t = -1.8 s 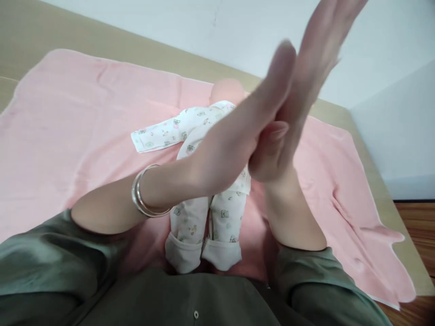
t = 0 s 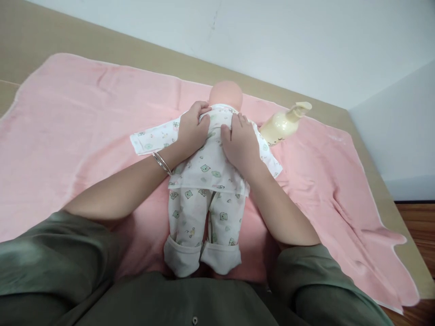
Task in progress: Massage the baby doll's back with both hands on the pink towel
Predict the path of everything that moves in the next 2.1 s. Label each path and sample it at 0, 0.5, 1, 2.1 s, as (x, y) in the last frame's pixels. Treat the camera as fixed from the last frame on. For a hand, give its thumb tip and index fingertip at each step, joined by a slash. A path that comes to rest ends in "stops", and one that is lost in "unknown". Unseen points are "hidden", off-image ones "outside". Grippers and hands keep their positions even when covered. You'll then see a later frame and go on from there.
left hand: (203, 117)/(210, 107) (205, 116)/(210, 108) (203, 117)/(210, 107) (214, 114)/(217, 111)
right hand: (224, 127)/(232, 114) (216, 130)/(216, 110) (208, 139)/(203, 123) (217, 140)/(219, 118)

